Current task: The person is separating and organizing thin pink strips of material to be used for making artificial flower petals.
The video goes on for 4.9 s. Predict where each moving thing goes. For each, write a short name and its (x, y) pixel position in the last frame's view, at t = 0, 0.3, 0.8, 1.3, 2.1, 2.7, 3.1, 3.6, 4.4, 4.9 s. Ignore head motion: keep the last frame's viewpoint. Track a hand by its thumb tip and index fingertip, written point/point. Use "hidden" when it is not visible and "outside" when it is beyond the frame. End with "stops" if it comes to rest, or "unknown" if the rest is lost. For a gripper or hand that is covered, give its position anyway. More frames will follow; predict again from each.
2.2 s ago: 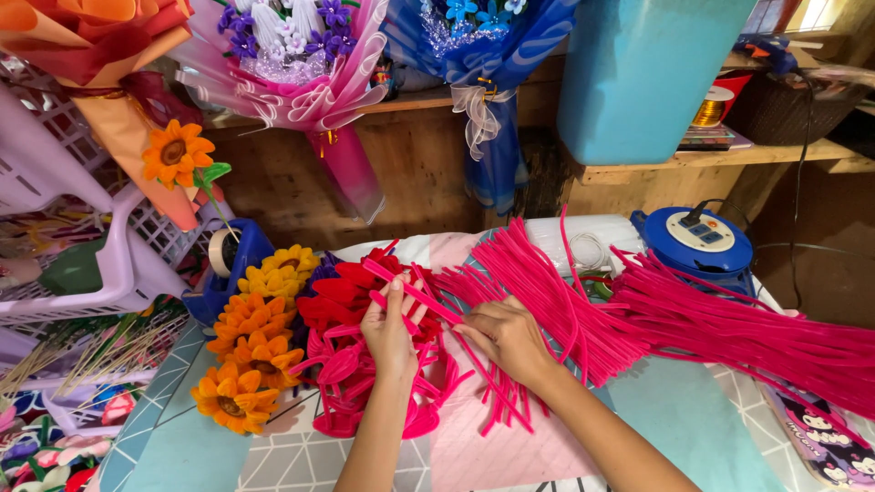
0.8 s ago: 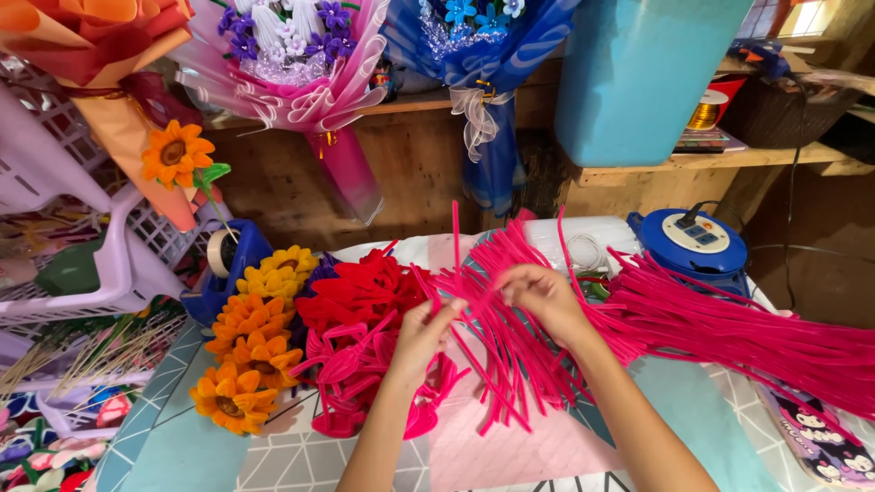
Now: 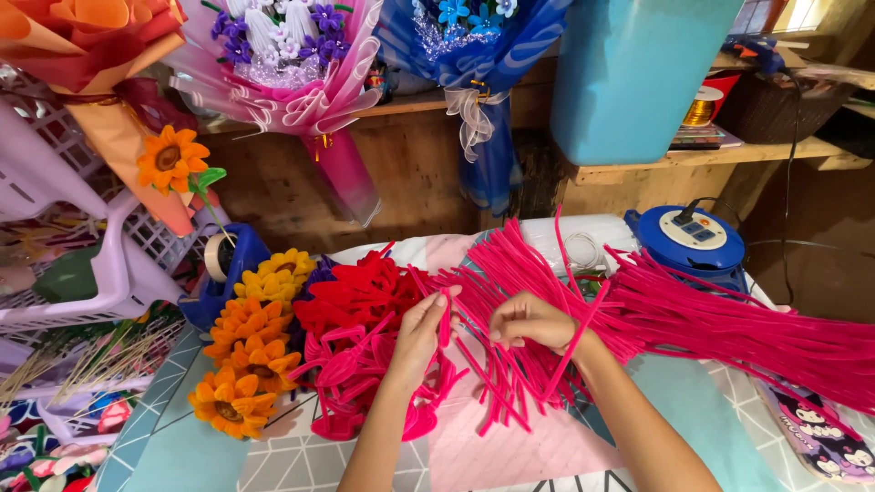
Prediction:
bunch of pink pipe cleaners: (448, 317) (451, 317) (452, 318) (457, 322) (484, 332) (446, 340) (446, 350) (446, 357) (444, 364) (452, 338)
left hand: (442, 297)/(459, 291) (448, 298)/(468, 307) (449, 300)/(464, 317) (456, 307)/(468, 327) (468, 351)/(466, 373) (438, 348)/(428, 373) (438, 351)/(422, 378) (440, 361)/(448, 368) (443, 371)/(446, 381) (442, 352)/(445, 360)
right hand: (492, 339)/(493, 343) (492, 340)/(495, 345) (497, 339)/(497, 342) (496, 338)/(492, 339) (535, 256)/(528, 255) (454, 350)/(441, 334) (460, 356)/(450, 344) (450, 360)/(443, 352) (450, 368)/(441, 365) (461, 335)/(458, 343)

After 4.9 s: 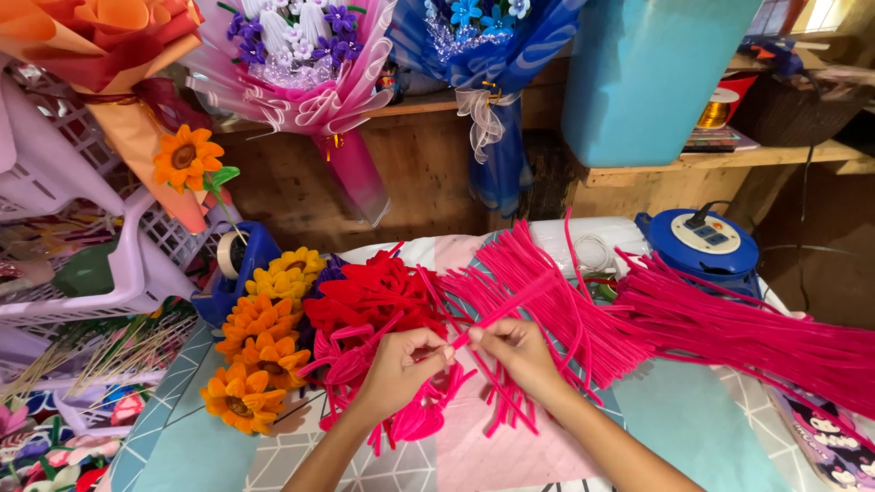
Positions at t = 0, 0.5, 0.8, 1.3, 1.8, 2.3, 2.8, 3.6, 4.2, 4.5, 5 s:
bunch of pink pipe cleaners: (462, 340) (453, 356) (458, 364) (469, 353) (470, 351) (465, 322) (446, 313) (443, 281) (430, 275) (442, 268) (447, 281)
left hand: (453, 354)/(456, 362) (450, 360)/(453, 370) (456, 367)/(458, 379) (461, 362)/(464, 366) (468, 359)/(472, 365) (468, 333)/(470, 335) (444, 321)/(447, 315) (449, 285)/(446, 279) (436, 277)/(430, 270) (456, 275)/(441, 264) (451, 286)/(424, 257)
right hand: (471, 337)/(469, 345) (468, 369)/(454, 350) (469, 367)/(457, 361) (479, 348)/(474, 345) (476, 352)/(472, 352) (470, 319)/(471, 315) (496, 308)/(489, 301) (491, 303)/(492, 305) (471, 319)/(472, 323) (469, 317)/(468, 323) (487, 303)/(485, 318)

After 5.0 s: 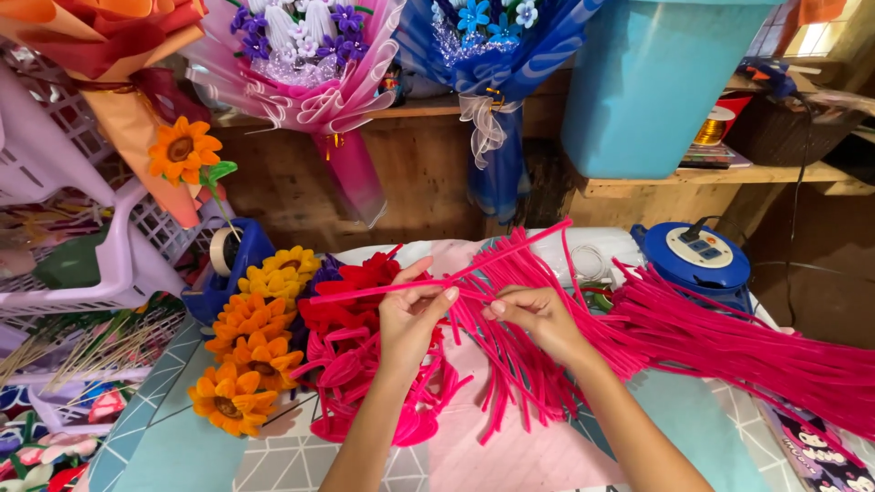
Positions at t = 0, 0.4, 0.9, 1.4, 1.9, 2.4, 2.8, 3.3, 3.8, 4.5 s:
bunch of pink pipe cleaners: (448, 283) (485, 316) (479, 341) (466, 335) (468, 350) (474, 374) (470, 381) (465, 377) (466, 374) (479, 401)
left hand: (452, 288)/(425, 258) (475, 324)/(412, 268) (482, 368)/(434, 279) (462, 341)/(459, 291) (470, 361)/(473, 334) (496, 393)/(526, 389) (491, 400)/(523, 406) (485, 392)/(518, 394) (487, 384)/(512, 373) (502, 432)/(535, 445)
right hand: (488, 307)/(486, 321) (500, 328)/(500, 320) (481, 350)/(481, 348) (475, 344)/(487, 342) (468, 334)/(469, 340) (476, 347)/(481, 353) (477, 367)/(463, 369) (484, 345)/(476, 347) (475, 363)/(457, 343) (489, 380)/(464, 370)

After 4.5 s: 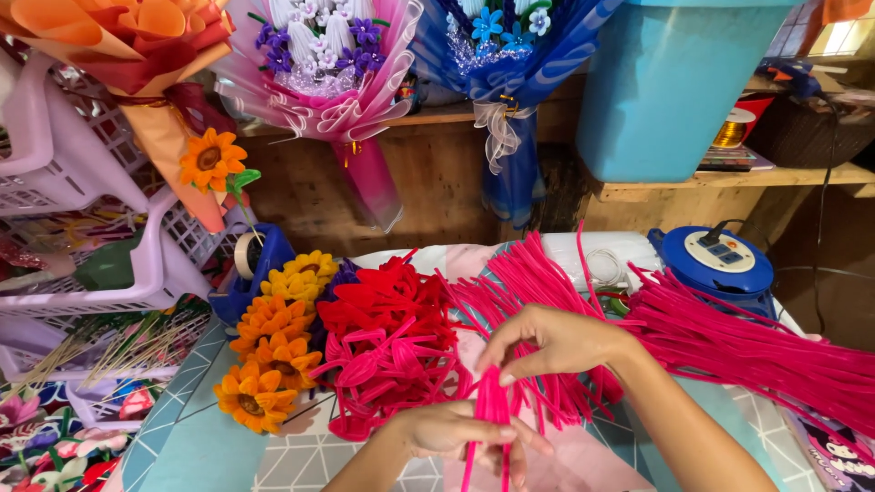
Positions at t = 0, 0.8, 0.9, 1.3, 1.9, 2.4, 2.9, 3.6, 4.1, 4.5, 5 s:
bunch of pink pipe cleaners: (491, 403) (441, 350) (444, 352) (441, 354) (441, 355) (440, 353) (466, 342) (467, 387) (479, 398) (493, 391) (489, 389)
left hand: (514, 434)/(547, 449) (462, 338)/(492, 315) (464, 336)/(495, 313) (459, 335)/(479, 300) (461, 335)/(478, 296) (466, 335)/(486, 298) (406, 319)/(460, 292) (482, 388)/(481, 400) (490, 403)/(483, 413) (491, 411)/(491, 420) (478, 400)/(485, 410)
right hand: (501, 382)/(476, 372) (489, 348)/(483, 340) (482, 357)/(475, 346) (476, 371)/(471, 345) (474, 375)/(472, 350) (477, 369)/(476, 363) (496, 357)/(494, 350) (487, 380)/(484, 374) (499, 400)/(494, 395) (496, 378)/(494, 374) (491, 375)/(489, 373)

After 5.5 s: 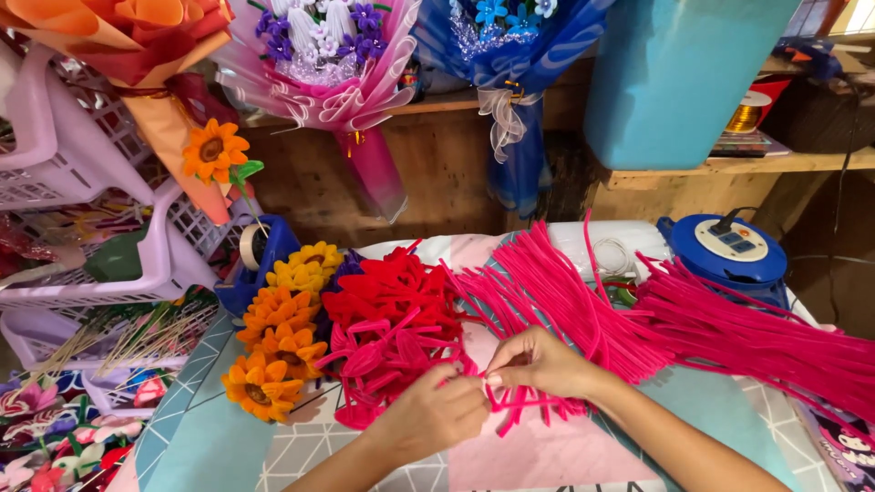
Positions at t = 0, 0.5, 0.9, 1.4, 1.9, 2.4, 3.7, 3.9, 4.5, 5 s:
bunch of pink pipe cleaners: (481, 387) (476, 387) (462, 377) (468, 385) (473, 389) (471, 394) (481, 334) (482, 334) (484, 337) (485, 366)
left hand: (482, 402)/(478, 410) (475, 401)/(469, 406) (459, 377)/(460, 388) (465, 402)/(462, 406) (465, 397)/(458, 403) (471, 404)/(467, 416) (497, 337)/(495, 344) (498, 336)/(494, 347) (500, 344)/(520, 340) (501, 362)/(516, 352)
right hand: (489, 382)/(486, 382) (484, 388)/(479, 384) (478, 379)/(475, 379) (474, 392)/(469, 390) (479, 402)/(485, 402) (479, 406)/(483, 396) (488, 363)/(481, 365) (490, 370)/(482, 365) (491, 378)/(485, 371) (491, 392)/(485, 393)

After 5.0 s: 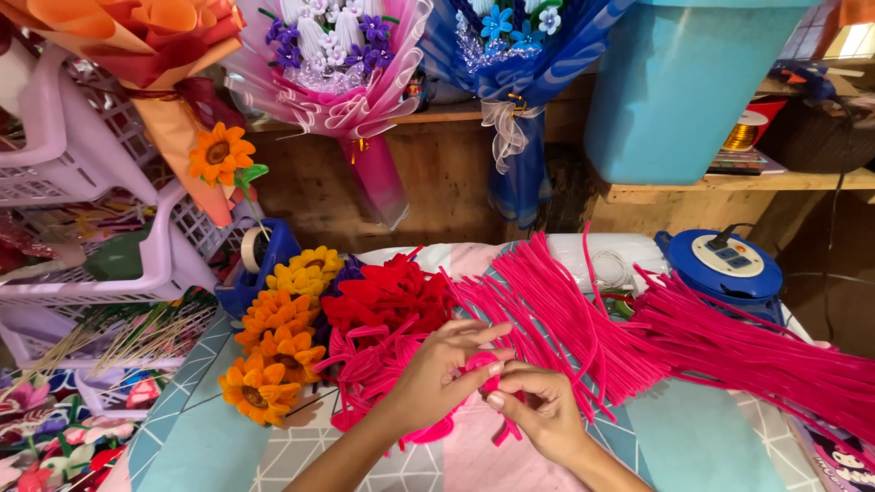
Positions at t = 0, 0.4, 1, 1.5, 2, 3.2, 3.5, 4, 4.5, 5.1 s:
bunch of pink pipe cleaners: (484, 369) (480, 352) (479, 353) (482, 363) (485, 350) (490, 340) (484, 342) (471, 352) (482, 343) (494, 339)
left hand: (500, 365)/(515, 356) (496, 347)/(518, 331) (479, 343)/(500, 310) (480, 333)/(490, 327) (476, 328)/(492, 311) (486, 341)/(491, 359) (487, 343)/(480, 368) (488, 350)/(489, 363) (488, 344)/(491, 359) (477, 335)/(493, 356)
right hand: (489, 395)/(483, 396) (487, 385)/(488, 398) (485, 386)/(483, 397) (483, 389)/(483, 399) (490, 378)/(482, 389) (500, 359)/(485, 367) (491, 368)/(483, 378) (489, 378)/(486, 382) (493, 372)/(491, 388) (499, 368)/(494, 381)

